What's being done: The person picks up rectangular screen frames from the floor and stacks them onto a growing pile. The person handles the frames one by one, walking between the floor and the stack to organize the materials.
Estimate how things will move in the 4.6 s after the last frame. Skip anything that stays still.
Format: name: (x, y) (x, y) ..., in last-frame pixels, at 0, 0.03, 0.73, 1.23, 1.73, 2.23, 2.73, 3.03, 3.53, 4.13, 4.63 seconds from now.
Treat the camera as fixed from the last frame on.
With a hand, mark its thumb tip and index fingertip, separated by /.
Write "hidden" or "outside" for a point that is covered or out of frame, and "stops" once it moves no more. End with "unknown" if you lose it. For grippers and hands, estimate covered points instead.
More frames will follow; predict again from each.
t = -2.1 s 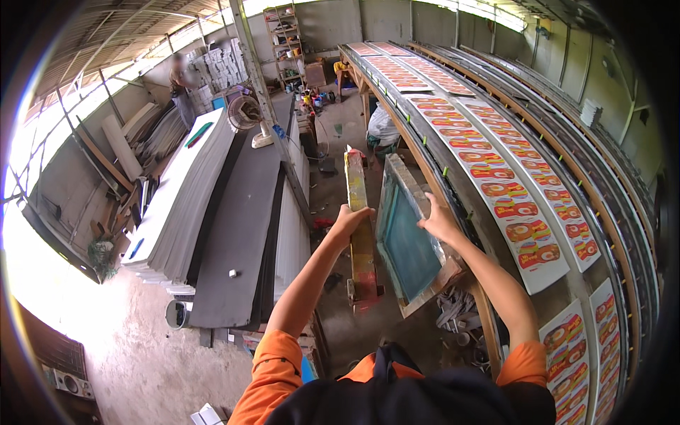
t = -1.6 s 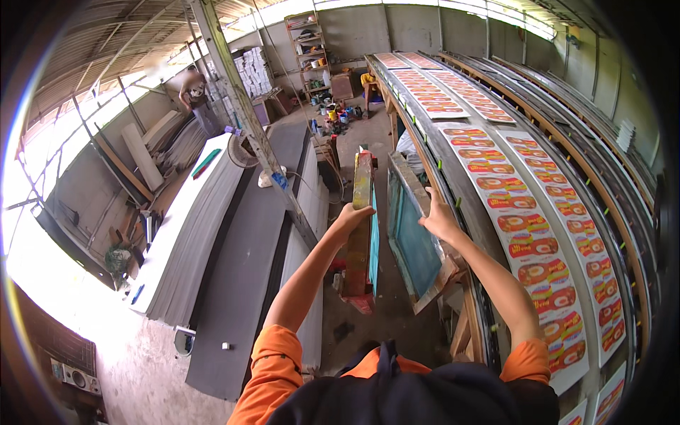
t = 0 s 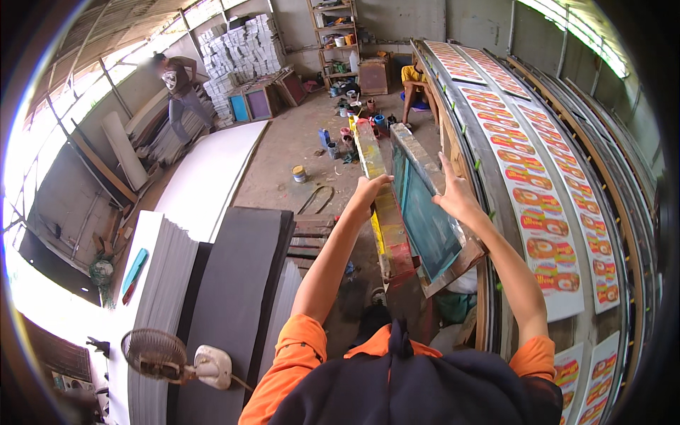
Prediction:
screen frame with yellow and red paint stains: (382, 204) (382, 199) (337, 120) (294, 108) (267, 99) (253, 91) (253, 87) (261, 85) (276, 84) (290, 85) (295, 87)
worn screen frame with dark teal mesh: (427, 210) (426, 204) (368, 110) (327, 91) (293, 80) (274, 75) (271, 72) (274, 70) (287, 64) (293, 65) (295, 70)
left hand: (390, 179)/(381, 181) (389, 173)/(381, 174) (341, 91)/(339, 94) (298, 83)/(297, 86) (268, 77)/(266, 80) (254, 73)/(252, 76) (253, 71)/(252, 72) (259, 69)/(258, 70) (273, 68)/(271, 70) (285, 68)/(284, 73) (287, 71)/(288, 77)
right hand: (435, 200)/(444, 154) (432, 192)/(441, 147) (368, 93)/(364, 71) (326, 77)/(320, 62) (291, 68)/(286, 57) (273, 66)/(268, 58) (270, 65)/(268, 57) (273, 63)/(272, 57) (287, 57)/(285, 53) (296, 58)/(291, 55) (299, 61)/(292, 61)

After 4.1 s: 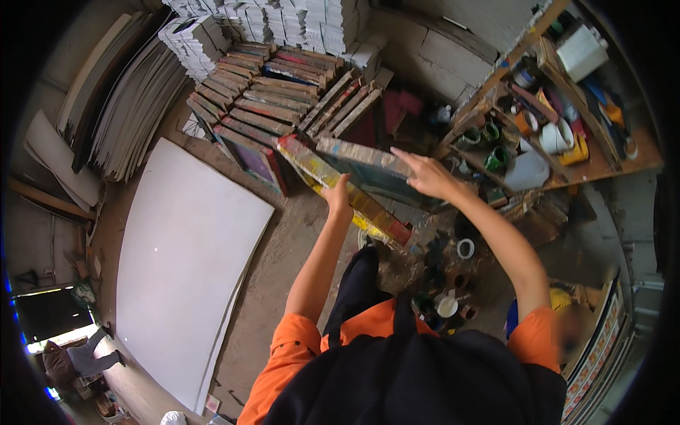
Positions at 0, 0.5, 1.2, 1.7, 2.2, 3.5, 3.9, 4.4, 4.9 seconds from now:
screen frame with yellow and red paint stains: (342, 197) (356, 189) (371, 197) (375, 187) (370, 178) (374, 156) stops
worn screen frame with dark teal mesh: (382, 175) (381, 154) (381, 157) (370, 146) (362, 141) (359, 138) (359, 138) (359, 138) hidden
left hand: (346, 172)/(333, 178) (352, 161)/(347, 178) (359, 174)/(362, 181) (357, 167)/(362, 172) (353, 158)/(359, 162) (352, 170)/(336, 168) (350, 169)/(327, 168) (333, 265)/(325, 272) (346, 372)/(345, 374)
right hand: (410, 178)/(396, 148) (414, 147)/(391, 131) (394, 140)/(377, 141) (378, 127)/(364, 131) (370, 125)/(359, 123) (387, 122)/(369, 120) (389, 122)/(374, 116) (397, 149)/(391, 146) (309, 238)/(308, 239)

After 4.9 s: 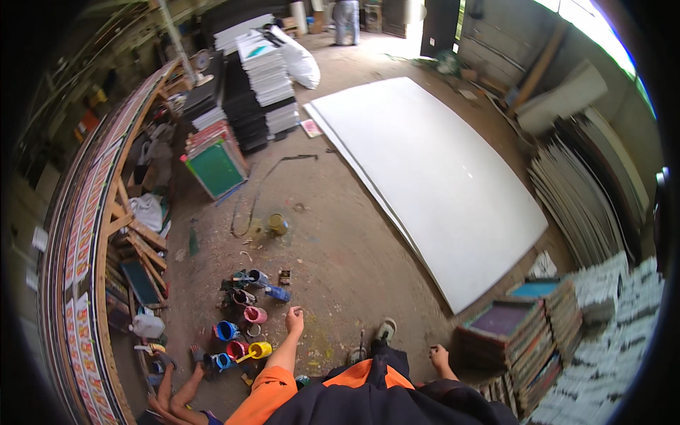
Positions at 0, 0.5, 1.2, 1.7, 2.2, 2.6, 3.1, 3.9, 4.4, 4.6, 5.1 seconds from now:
left hand: (303, 311)/(301, 308) (299, 276)/(296, 274) (268, 210)/(266, 211) (253, 207)/(253, 209) (230, 198)/(229, 200) (184, 210)/(184, 212) (162, 198)/(162, 200) (156, 155)/(156, 155) (164, 134)/(164, 135) (163, 129)/(163, 130) (168, 117)/(168, 117)
right hand: (434, 351)/(432, 348) (427, 257)/(428, 258) (351, 164)/(353, 166) (301, 140)/(302, 141) (232, 149)/(233, 152) (216, 155)/(219, 157) (203, 168)/(206, 169) (190, 150)/(192, 150) (184, 131)/(186, 132) (186, 124)/(188, 125) (199, 109)/(201, 111)

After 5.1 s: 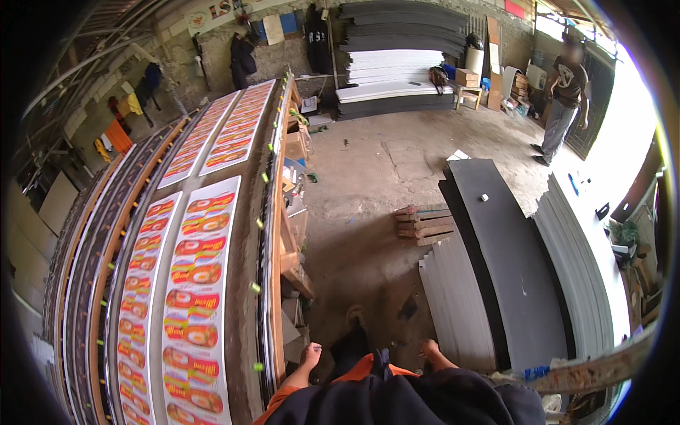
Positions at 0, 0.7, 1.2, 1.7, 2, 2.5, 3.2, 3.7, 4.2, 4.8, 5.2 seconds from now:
paint-flecked screen frame with bright blue mesh: (419, 210) (419, 210) (419, 210) (419, 210) (435, 220) (432, 206) (433, 208) (424, 178) (408, 168) (370, 186) (370, 244)
plain wooden screen frame with turquoise mesh: (423, 217) (423, 217) (423, 217) (423, 217) (445, 215) (440, 192) (441, 195) (432, 159) (409, 142) (341, 178) (339, 223)
left hand: (323, 347)/(321, 344) (346, 216)/(347, 214) (394, 201)/(395, 200) (424, 209)/(428, 208) (424, 207)/(428, 205) (423, 183)/(424, 183) (430, 186)/(430, 186) (423, 149)/(425, 156) (397, 130)/(410, 141) (362, 144)/(370, 159) (364, 201)/(371, 220)
right hand: (420, 343)/(421, 341) (434, 236)/(432, 237) (430, 223)/(434, 223) (427, 221)/(439, 227) (425, 213)/(438, 216) (424, 185)/(435, 193) (429, 187)/(438, 194) (419, 155)/(432, 157) (391, 134)/(404, 140) (339, 168)/(335, 181) (338, 215)/(325, 237)

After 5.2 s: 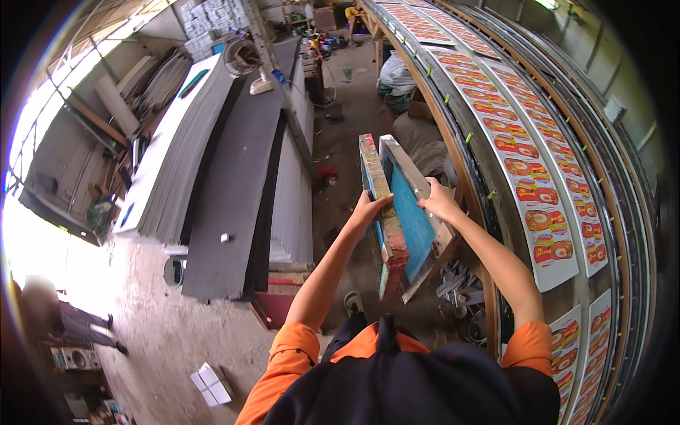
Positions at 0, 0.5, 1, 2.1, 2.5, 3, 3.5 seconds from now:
paint-flecked screen frame with bright blue mesh: (380, 215) (368, 113) (355, 65) (336, 25) (321, 18) (299, 16) (279, 16)
plain wooden screen frame with turquoise mesh: (415, 220) (400, 121) (379, 65) (353, 23) (336, 15) (312, 14) (291, 12)
left hand: (391, 196)/(383, 194) (377, 107)/(368, 105) (362, 56)/(355, 59) (339, 20)/(334, 24) (323, 14)/(320, 17) (301, 11)/(296, 14) (278, 10)/(274, 13)
right hand: (418, 204)/(429, 179) (403, 108)/(412, 95) (383, 56)/(387, 51) (353, 18)/(356, 15) (336, 11)/(337, 7) (313, 8)/(311, 5) (291, 8)/(288, 4)

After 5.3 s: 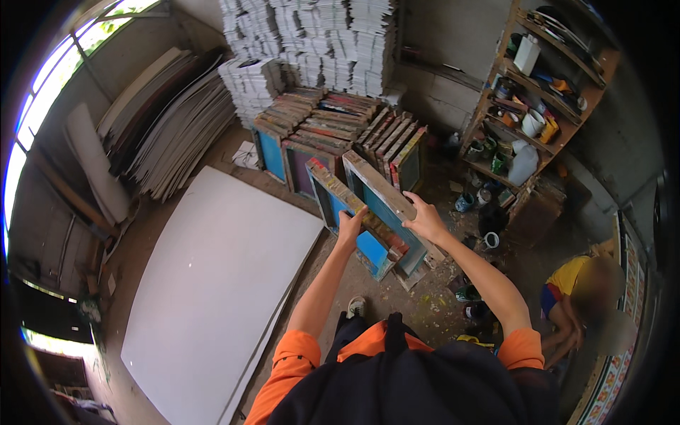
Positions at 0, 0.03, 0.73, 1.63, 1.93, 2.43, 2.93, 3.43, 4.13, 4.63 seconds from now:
paint-flecked screen frame with bright blue mesh: (355, 221) (358, 216) (411, 168) (407, 171) (415, 177) (422, 181) (421, 179) (420, 174) (420, 165) (426, 159)
plain wooden screen frame with turquoise mesh: (389, 212) (392, 207) (441, 162) (414, 152) (419, 159) (423, 164) (424, 158) (419, 156) stops
left hand: (365, 206)/(354, 212) (368, 202)/(357, 208) (421, 161)/(411, 166) (414, 161)/(406, 176) (420, 167)/(415, 179) (424, 171)/(422, 184) (420, 169)/(419, 181) (420, 167)/(420, 178) (405, 185)/(395, 191) (412, 179)/(402, 185)
right hand: (404, 225)/(407, 192) (407, 221)/(410, 188) (454, 170)/(448, 150) (441, 152)/(426, 142) (441, 152)/(427, 146) (438, 154)/(426, 154) (432, 148)/(422, 149) (428, 149)/(418, 147) (436, 151)/(431, 141) (439, 142)/(439, 131)

